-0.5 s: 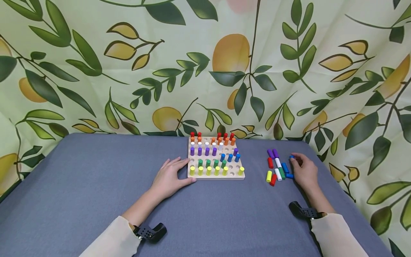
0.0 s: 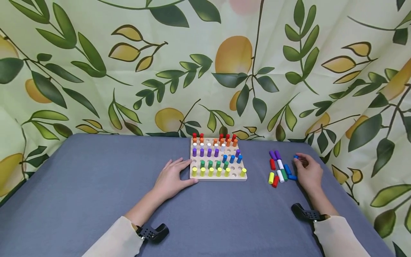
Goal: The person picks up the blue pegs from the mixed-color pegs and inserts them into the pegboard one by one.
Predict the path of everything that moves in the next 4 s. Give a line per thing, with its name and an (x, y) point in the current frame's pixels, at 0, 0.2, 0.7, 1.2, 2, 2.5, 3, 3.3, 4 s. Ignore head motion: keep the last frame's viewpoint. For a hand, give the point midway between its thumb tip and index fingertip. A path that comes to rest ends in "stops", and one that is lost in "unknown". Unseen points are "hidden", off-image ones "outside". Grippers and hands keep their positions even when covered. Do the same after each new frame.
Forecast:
blue peg: (296, 157) (295, 154) (284, 147) (263, 138) (227, 141) (222, 149) (219, 154) (218, 155) (218, 157)
right hand: (300, 156) (300, 152) (289, 144) (265, 135) (229, 139) (224, 147) (220, 152) (219, 154) (219, 157)

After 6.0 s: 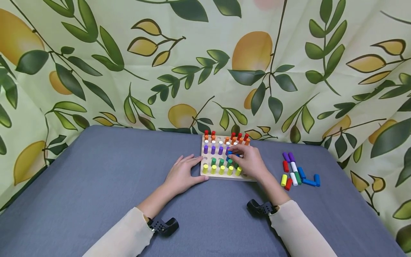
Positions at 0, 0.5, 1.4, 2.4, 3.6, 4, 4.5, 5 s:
blue peg: (317, 180) (317, 180) (317, 180) hidden hidden (319, 177) (320, 174) (321, 172)
right hand: (230, 155) (230, 156) (233, 155) (291, 159) (326, 176) (323, 178) (325, 175) (325, 173)

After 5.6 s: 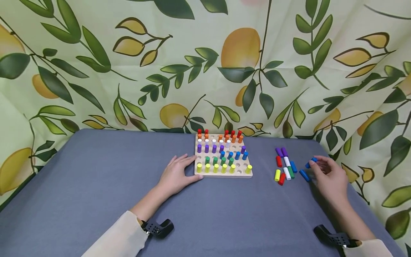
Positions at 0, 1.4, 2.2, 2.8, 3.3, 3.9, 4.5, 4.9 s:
blue peg: (311, 163) (237, 127) (222, 140) (217, 149) (216, 151) stops
right hand: (317, 160) (240, 122) (223, 137) (219, 147) (217, 150) (216, 152) stops

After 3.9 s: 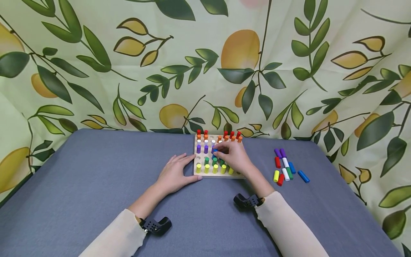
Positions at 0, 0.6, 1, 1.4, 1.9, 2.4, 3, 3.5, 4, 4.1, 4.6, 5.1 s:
blue peg: (304, 176) (304, 176) (304, 176) (304, 176) (304, 176) hidden hidden (302, 174) (304, 172) (305, 171) (300, 163) (274, 148)
right hand: (215, 153) (214, 155) (214, 155) (217, 153) (231, 153) (271, 158) (302, 168) (304, 173) (305, 173) (307, 171) (302, 161) (275, 146)

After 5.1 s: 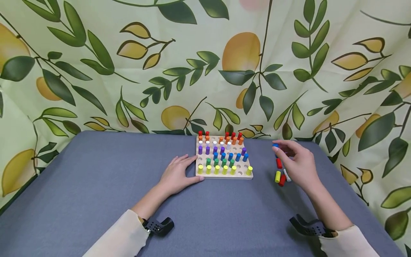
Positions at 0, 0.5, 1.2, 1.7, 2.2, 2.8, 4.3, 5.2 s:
blue peg: (275, 148) (250, 136) (231, 125) (225, 133) (218, 142) (212, 149) (208, 154) (208, 155)
right hand: (276, 146) (250, 131) (232, 121) (225, 130) (218, 138) (212, 146) (208, 154) (208, 155)

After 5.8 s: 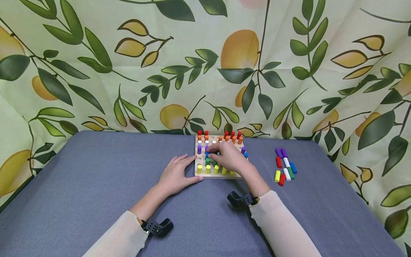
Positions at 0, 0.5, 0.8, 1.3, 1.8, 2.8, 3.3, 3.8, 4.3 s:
blue peg: (293, 168) (293, 168) (293, 168) (293, 168) (293, 168) (296, 162) (298, 158) (280, 149) (246, 142)
right hand: (209, 155) (224, 147) (251, 146) (289, 151) (297, 160) (298, 162) (300, 157) (283, 146) (248, 138)

